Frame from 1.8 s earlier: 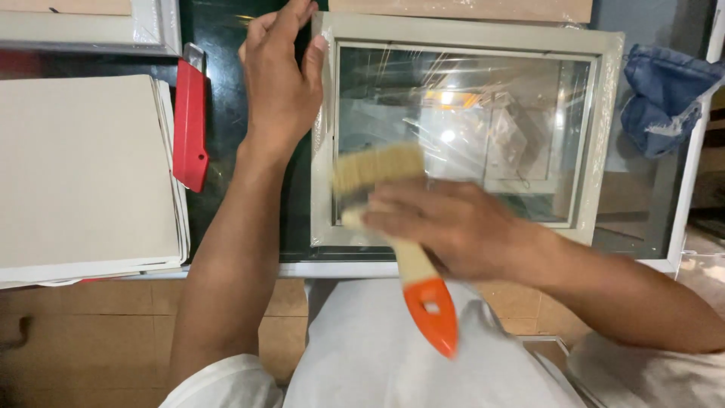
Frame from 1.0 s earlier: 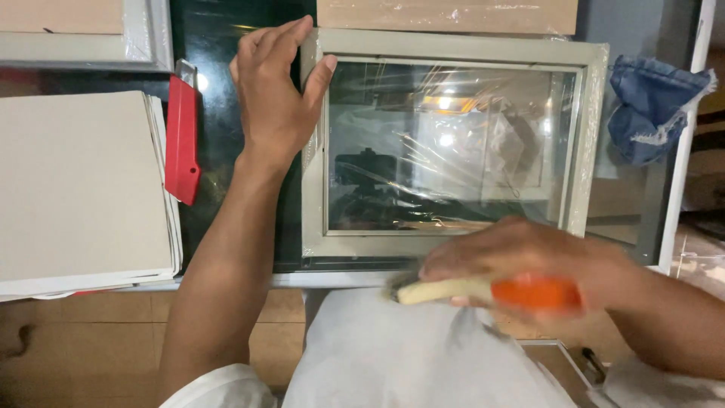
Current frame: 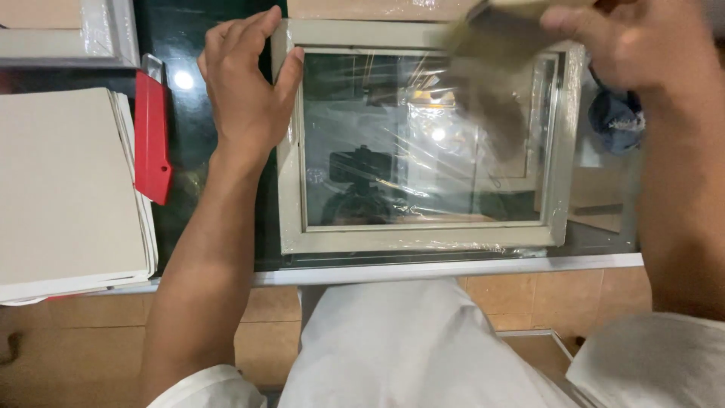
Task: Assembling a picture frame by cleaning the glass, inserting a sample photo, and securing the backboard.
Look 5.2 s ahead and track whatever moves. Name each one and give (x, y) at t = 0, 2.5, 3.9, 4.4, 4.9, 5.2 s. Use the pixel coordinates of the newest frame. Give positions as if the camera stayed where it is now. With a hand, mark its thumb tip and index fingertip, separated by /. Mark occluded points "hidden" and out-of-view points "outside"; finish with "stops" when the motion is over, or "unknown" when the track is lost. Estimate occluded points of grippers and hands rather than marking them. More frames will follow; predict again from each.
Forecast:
paintbrush with orange-tipped handle: (532, 17) (665, 145) outside stops
red tulip sample photo: (62, 184) (62, 184) hidden (423, 63) (471, 89) (472, 90)
right hand: (551, 23)/(560, 9) (705, 99)/(690, 117) (584, 142)/(593, 127) (582, 82)/(587, 17) (596, 90)/(620, 91) (604, 84)/(644, 83)

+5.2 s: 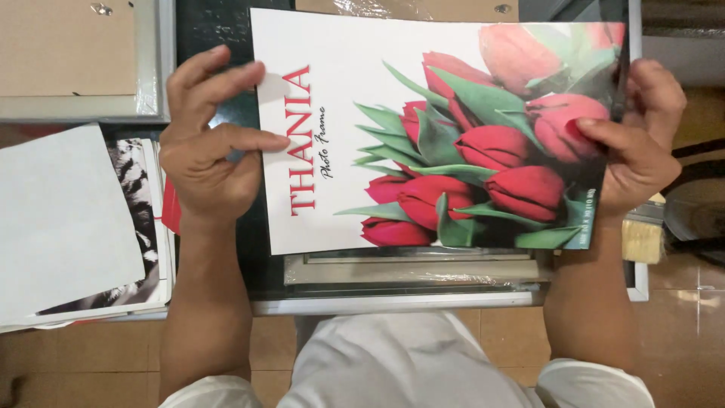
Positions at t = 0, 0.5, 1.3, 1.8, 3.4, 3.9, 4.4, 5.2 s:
white picture frame with glass: (419, 265) (419, 265) (419, 265) (410, 186) (400, 164) stops
red tulip sample photo: (436, 134) (412, 182) (417, 180) (390, 175) (390, 175) (390, 175) hidden hidden
brown backboard with metal hangers: (413, 9) (413, 9) (413, 9) (413, 9) (413, 9) (383, 35) (306, 99) (386, 169)
clear plastic film: (393, 54) (393, 54) (393, 54) (392, 51) (395, 175) (375, 164) hidden hidden
left hand: (280, 132)/(285, 145) (321, 171)/(301, 104) (365, 173)/(347, 109) (308, 116)/(297, 87) (423, 282)/(424, 225) (407, 266)/(411, 221) (383, 270)/(377, 246) (410, 264)/(404, 247)
right hand: (550, 129)/(579, 127) (549, 160)/(563, 143) (475, 157)/(482, 125) (370, 34)/(372, 38) (441, 40)/(456, 16) unknown

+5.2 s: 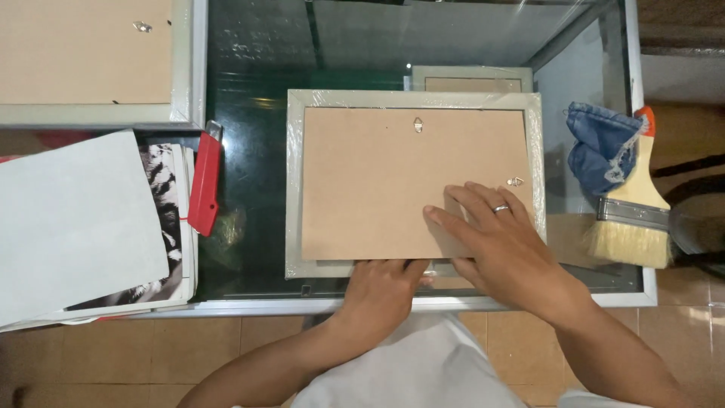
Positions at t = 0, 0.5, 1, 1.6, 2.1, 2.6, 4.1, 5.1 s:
left hand: (426, 279)/(420, 262) (342, 230)/(316, 184) (350, 235)/(323, 189) (348, 108)/(348, 107) (349, 111)/(347, 109) (300, 179)/(292, 186) (298, 184)/(285, 189) (343, 96)/(341, 117)
right hand: (463, 262)/(434, 210) (443, 264)/(477, 197) (463, 244)/(488, 195) (490, 115)/(489, 112) (488, 114)/(488, 114) (533, 185)/(539, 194) (527, 186)/(532, 194) (476, 119)/(488, 108)

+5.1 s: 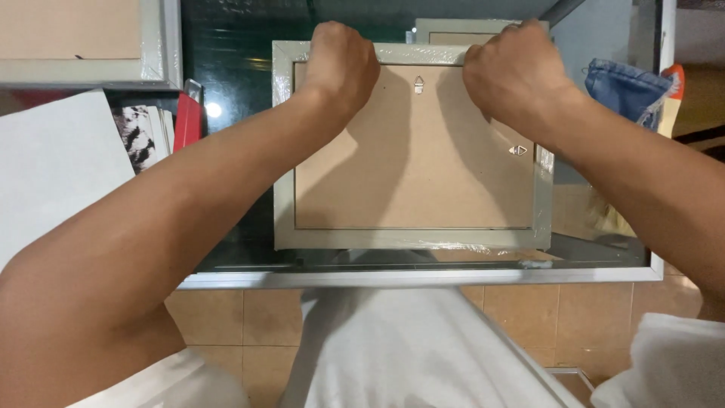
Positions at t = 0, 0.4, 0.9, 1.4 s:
white picture frame with glass: (413, 145) (410, 148) (431, 59) (435, 225)
brown backboard with metal hangers: (413, 145) (410, 148) (431, 56) hidden
left hand: (332, 57)/(330, 80) (301, 89)/(291, 78) (273, 97)/(200, 53) (264, 209)/(251, 227)
right hand: (482, 82)/(496, 69) (514, 103)/(540, 92) (594, 114)/(617, 98) (587, 191)/(622, 213)

